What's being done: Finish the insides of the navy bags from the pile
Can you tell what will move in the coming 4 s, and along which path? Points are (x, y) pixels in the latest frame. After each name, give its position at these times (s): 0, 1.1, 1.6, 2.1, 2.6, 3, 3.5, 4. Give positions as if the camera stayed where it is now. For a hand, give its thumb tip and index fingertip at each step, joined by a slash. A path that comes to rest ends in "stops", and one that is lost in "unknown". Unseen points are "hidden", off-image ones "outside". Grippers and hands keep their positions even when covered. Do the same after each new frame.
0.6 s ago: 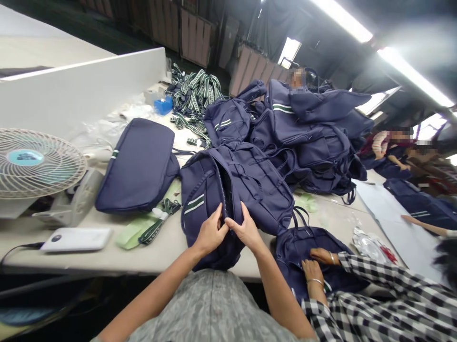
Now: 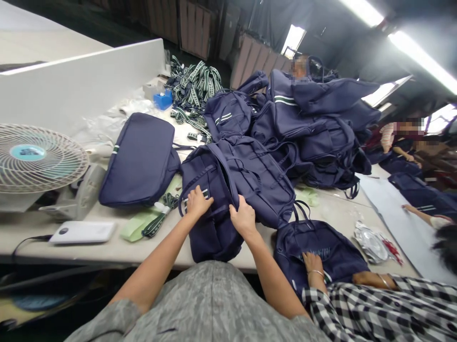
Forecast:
left hand: (211, 198)/(202, 189) (196, 199)/(196, 191) (192, 200)/(193, 191) (203, 199)/(208, 200) (209, 198)/(209, 196) (210, 198)/(211, 195) (210, 197)/(210, 198) (210, 197)/(210, 199)
right hand: (233, 205)/(238, 196) (235, 194)/(238, 180) (222, 191)/(222, 174) (217, 196)/(223, 189) (218, 193)/(221, 189) (214, 191)/(217, 192) stops

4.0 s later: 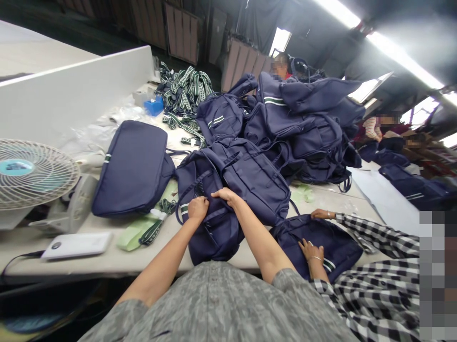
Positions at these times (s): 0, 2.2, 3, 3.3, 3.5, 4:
left hand: (206, 200)/(207, 202) (200, 200)/(203, 183) (198, 202)/(198, 199) stops

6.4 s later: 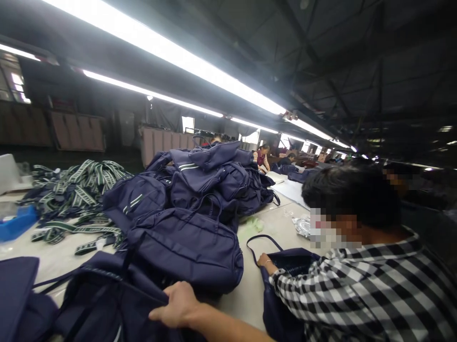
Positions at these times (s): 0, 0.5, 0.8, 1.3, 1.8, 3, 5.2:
navy bag with green-white stripe: (118, 304) (121, 240) (174, 246) (200, 182) (197, 216) (186, 230) (186, 230)
navy bag with green-white stripe: (20, 304) (20, 304) (20, 304) (20, 304) (20, 304) outside outside
right hand: (149, 318)/(158, 312) (203, 240)/(207, 241) (218, 247)/(216, 247) (233, 183)/(234, 185) (211, 197)/(215, 193) (221, 230)/(220, 224) unknown

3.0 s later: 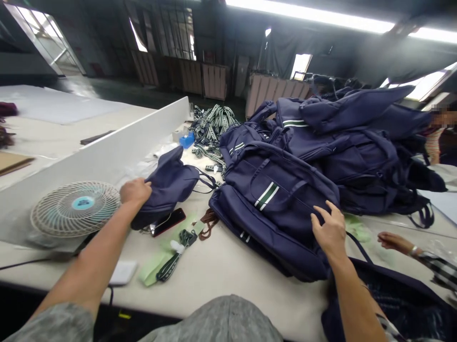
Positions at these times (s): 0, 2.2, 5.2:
navy bag with green-white stripe: (164, 188) (203, 280) (232, 281)
left hand: (151, 183)/(143, 189) (222, 319)/(227, 303) (214, 235)/(205, 210)

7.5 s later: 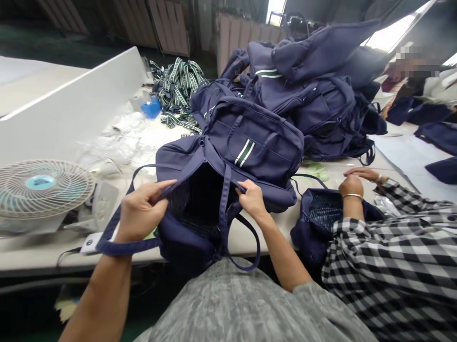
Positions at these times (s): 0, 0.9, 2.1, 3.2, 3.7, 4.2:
left hand: (169, 198)/(175, 182) (206, 227)/(206, 216) (212, 208)/(210, 206) (180, 181)/(193, 180) (206, 196)/(209, 189) (206, 195)/(209, 189)
right hand: (237, 191)/(232, 188) (217, 228)/(218, 225) (219, 189)/(219, 192) (227, 192)/(221, 189) (225, 192)/(221, 188) (222, 190)/(223, 193)

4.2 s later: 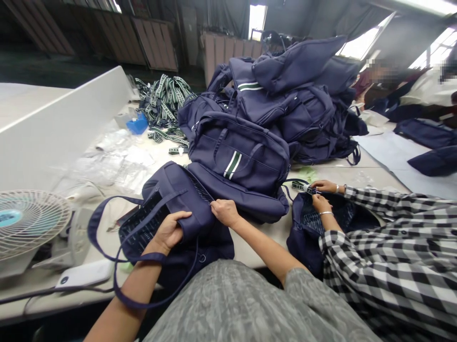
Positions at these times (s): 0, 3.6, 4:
navy bag with green-white stripe: (176, 222) (188, 206) (172, 229)
left hand: (193, 215)/(197, 207) (222, 210)/(217, 212) (200, 220)/(203, 219)
right hand: (212, 206)/(213, 209) (338, 161)/(333, 158) (260, 160)/(256, 155)

